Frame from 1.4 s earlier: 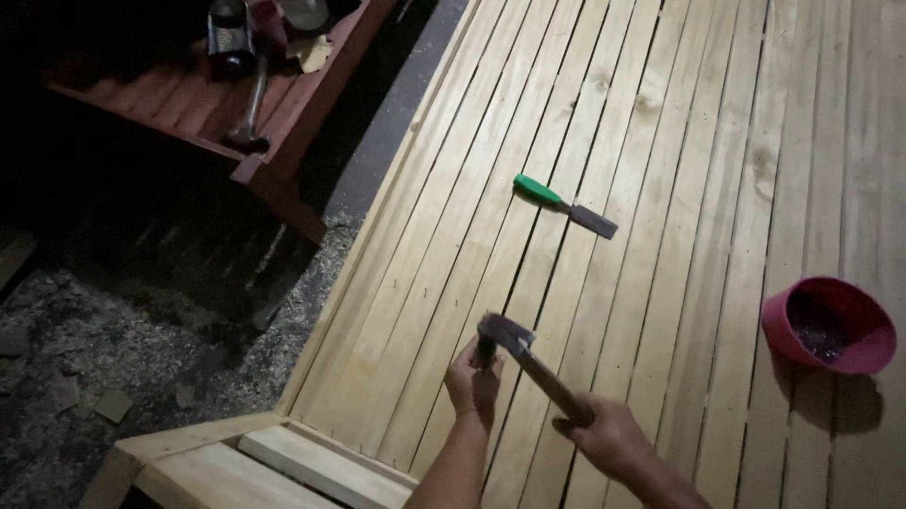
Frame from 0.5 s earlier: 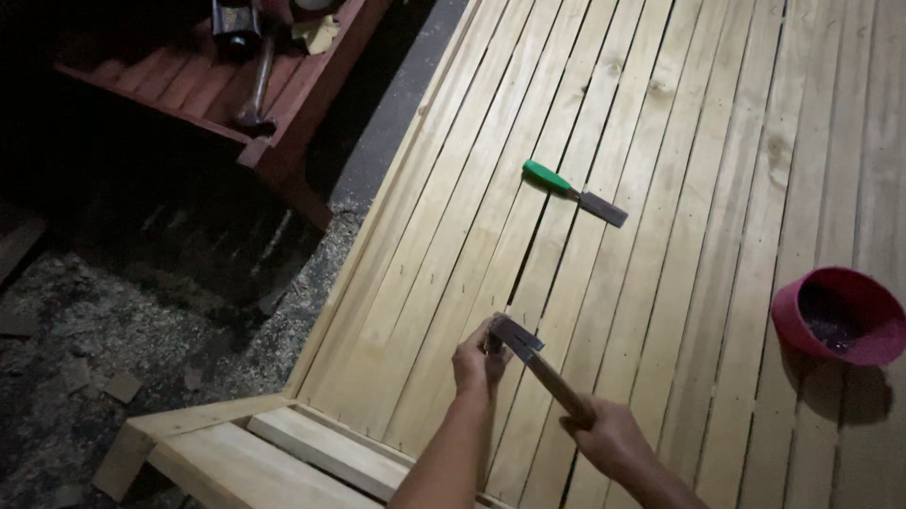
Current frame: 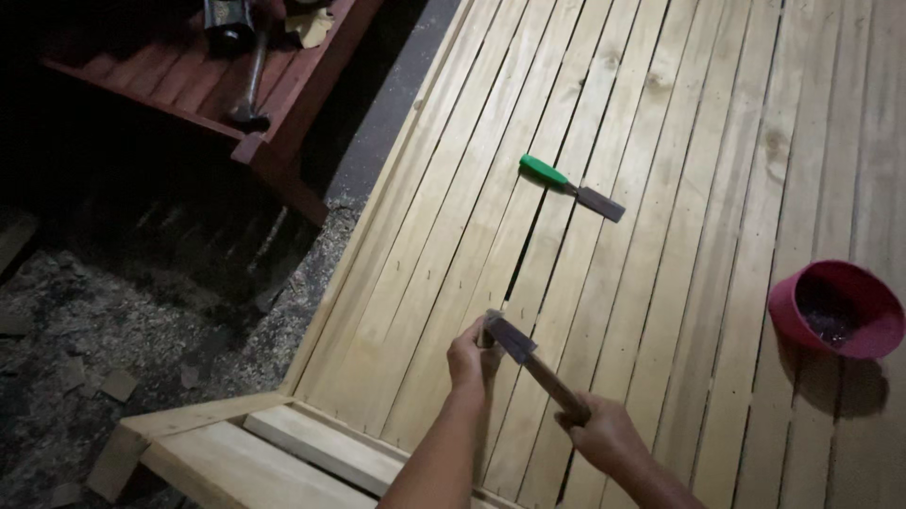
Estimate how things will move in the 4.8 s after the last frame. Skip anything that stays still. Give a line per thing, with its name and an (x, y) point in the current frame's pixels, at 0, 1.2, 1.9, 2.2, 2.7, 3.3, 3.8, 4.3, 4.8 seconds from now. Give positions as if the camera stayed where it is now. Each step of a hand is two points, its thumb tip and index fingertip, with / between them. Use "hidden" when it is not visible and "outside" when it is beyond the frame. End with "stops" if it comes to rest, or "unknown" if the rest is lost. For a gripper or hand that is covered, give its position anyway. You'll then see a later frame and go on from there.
claw hammer with wooden handle: (539, 370) (536, 377) (542, 377) (543, 392) (600, 325) (549, 348) (543, 354) stops
flat wooden wedge block: (487, 341) (486, 343) (490, 331) (492, 322) (494, 318) (493, 319) (493, 322) (492, 323) (493, 345)
left hand: (499, 325)/(492, 311) (498, 332)/(487, 308) (495, 346)/(485, 330) (498, 335)/(490, 333) (499, 336)/(490, 333) (507, 334)/(491, 335) (502, 343)/(491, 341) (499, 345)/(488, 340) (501, 358)/(492, 343)
right hand: (553, 420)/(562, 418) (550, 422)/(558, 414) (545, 430)/(555, 434) (542, 440)/(553, 448) (546, 355)/(555, 378) (530, 382)/(545, 401) (534, 393)/(547, 408) (534, 395)/(550, 397) (537, 400)/(552, 407)

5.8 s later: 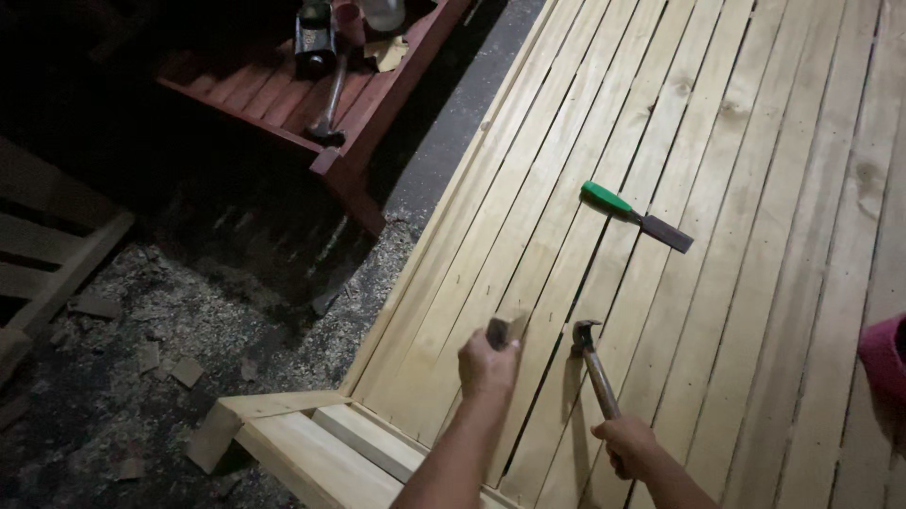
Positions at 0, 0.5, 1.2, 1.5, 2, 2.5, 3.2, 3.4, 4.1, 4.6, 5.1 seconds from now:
claw hammer with wooden handle: (597, 375) (595, 379) (576, 333) (567, 380) (577, 381) (573, 382) (573, 385) (572, 385) (595, 431) (596, 373) (580, 348)
flat wooden wedge block: (505, 331) (505, 353) (508, 344) (511, 344) (512, 346) (511, 348) (513, 351) (515, 347) (531, 344) (538, 353) (536, 359)
left hand: (516, 343)/(497, 343) (515, 362)/(501, 352) (510, 361)/(505, 358) (510, 339)/(509, 341) (524, 344)/(516, 346) (522, 347)/(519, 348) (524, 351)/(519, 349) (523, 352)/(518, 349) (530, 364)/(525, 354) (540, 373)/(530, 362) (536, 378)/(528, 367)
right hand: (589, 424)/(607, 435) (587, 428)/(605, 438) (573, 396)/(587, 405) (582, 436)/(608, 445) (596, 434)/(623, 445) (586, 436)/(606, 441) (580, 438)/(598, 444) (586, 438)/(596, 437) (598, 487)/(615, 503) (583, 420)/(591, 434) (570, 398)/(582, 411)

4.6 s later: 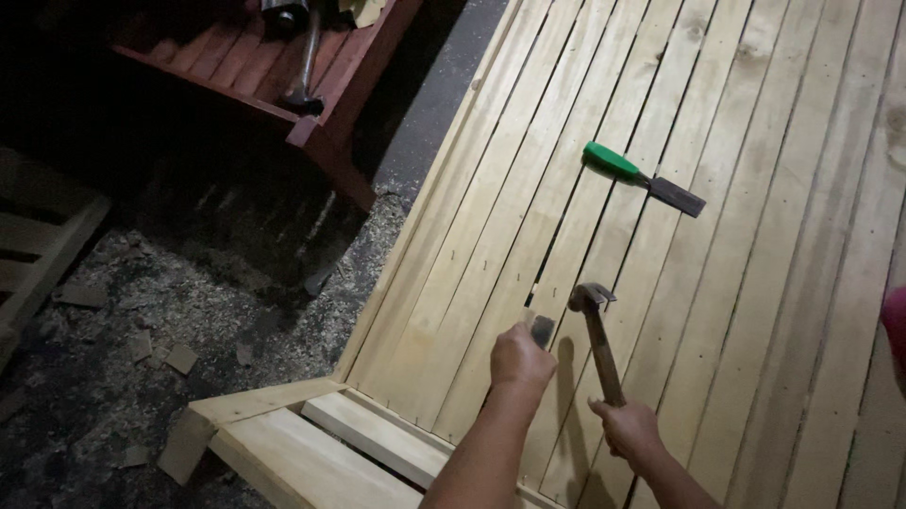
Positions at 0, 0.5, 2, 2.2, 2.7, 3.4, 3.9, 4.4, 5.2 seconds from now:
claw hammer with wooden handle: (600, 348) (583, 322) (581, 358) (617, 314) (592, 328) (610, 276) (593, 286) (592, 339) (587, 349)
flat wooden wedge block: (538, 331) (537, 338) (521, 328) (529, 322) (521, 320) (520, 320) (523, 321) (522, 319) (509, 303)
left hand: (541, 353)/(530, 341) (537, 358)/(528, 346) (527, 332)/(521, 329) (526, 335)/(525, 331) (519, 333)/(517, 325) (519, 336)/(517, 327) (521, 336)/(520, 329) (518, 336)/(515, 325) (509, 313)/(496, 316)
right hand: (587, 398)/(596, 412) (573, 376)/(586, 389) (594, 409)/(599, 408) (608, 370)/(627, 385) (588, 374)/(604, 382) (590, 326)/(599, 336) (580, 333)/(592, 342) (584, 388)/(599, 395) (578, 399)/(590, 404)

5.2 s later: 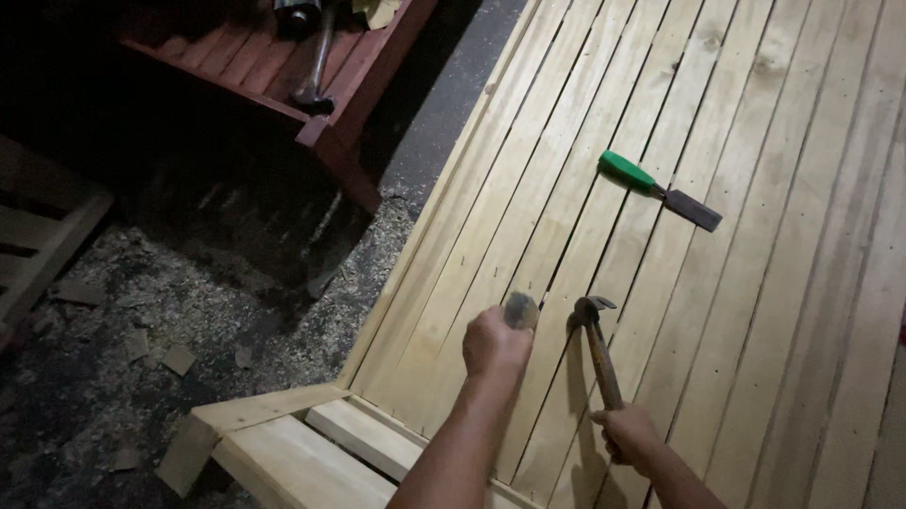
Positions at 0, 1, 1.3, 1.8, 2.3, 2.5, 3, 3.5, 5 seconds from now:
claw hammer with wooden handle: (600, 361) (669, 362) (696, 356) (853, 379) outside outside outside outside (758, 329)
flat wooden wedge block: (520, 311) (565, 362) (550, 373) (542, 373) stops
pink plastic tub of nails: outside outside outside outside outside outside outside (853, 316) (720, 280)
left hand: (524, 323)/(510, 324) (538, 334)/(535, 337) (544, 328)/(515, 298) (748, 335)/(720, 276) outside outside outside outside/(898, 382) (710, 290)/(716, 283)
right hand: (590, 413)/(602, 418) (636, 400)/(649, 418) (658, 396)/(666, 407) (807, 420)/(817, 443) outside outside outside outside (727, 368)/(731, 384)

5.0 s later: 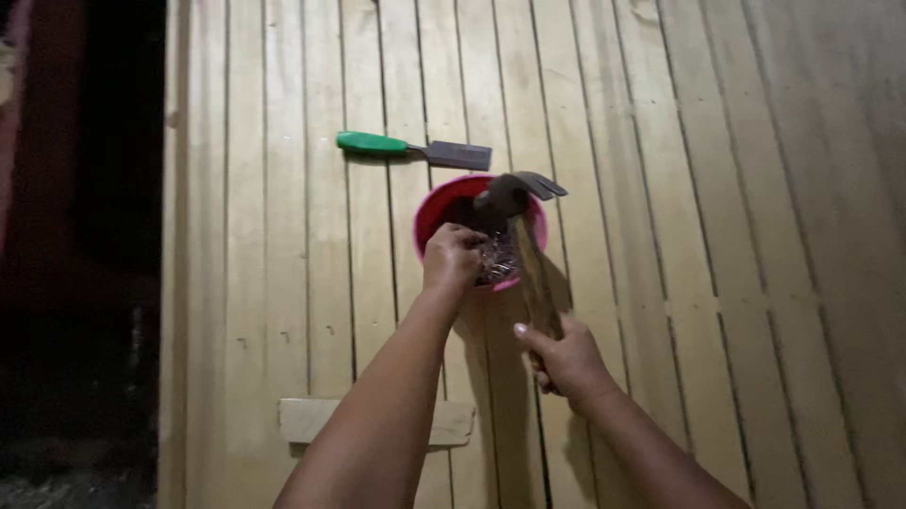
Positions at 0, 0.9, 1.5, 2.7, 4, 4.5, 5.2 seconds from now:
claw hammer with wooden handle: (531, 269) (471, 310) (436, 352) (442, 347) (446, 356) (438, 335) (465, 343)
small metal nail: hidden hidden (339, 345) (359, 333) (354, 342) stops
left hand: (481, 244)/(484, 232) (386, 283)/(387, 278) (351, 338)/(354, 335) (381, 328)/(378, 327) (358, 340)/(355, 323) (372, 332)/(372, 330) (376, 261)/(377, 249)
right hand: (519, 327)/(531, 340) (466, 371)/(482, 378) (439, 408)/(450, 403) (447, 407)/(462, 404) (454, 408)/(473, 404) (445, 395)/(463, 395) (472, 398)/(489, 395)

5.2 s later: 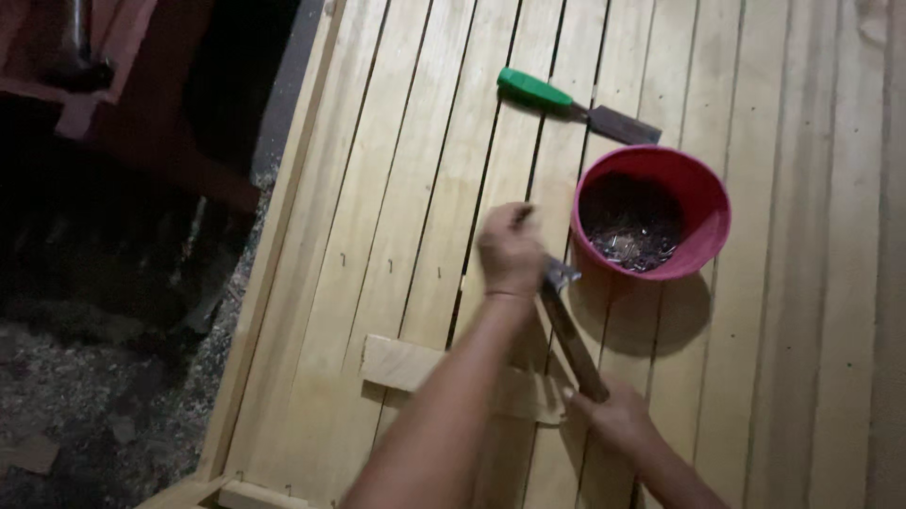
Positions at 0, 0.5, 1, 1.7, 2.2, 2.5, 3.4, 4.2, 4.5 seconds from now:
claw hammer with wooden handle: (566, 332) (562, 336) (558, 336) (557, 375) (557, 378) (557, 374) (551, 370) (561, 342) (528, 369)
flat wooden wedge block: (464, 379) (464, 379) (449, 378) (396, 339) (395, 341) (399, 337) (402, 314) (415, 305) (418, 295)
left hand: (529, 213)/(531, 201) (490, 279)/(483, 281) (394, 358)/(396, 346) (414, 269)/(395, 258) (406, 269)/(393, 271) (411, 256)/(394, 265) (433, 310)/(412, 302) (433, 301)/(426, 298) (432, 303)/(428, 288)
right hand: (566, 393)/(579, 395) (558, 395)/(570, 406) (557, 397)/(577, 405) (553, 435)/(578, 448) (553, 442)/(582, 455) (554, 441)/(587, 458) (556, 440)/(589, 456) (555, 413)/(576, 428) (527, 438)/(541, 443)

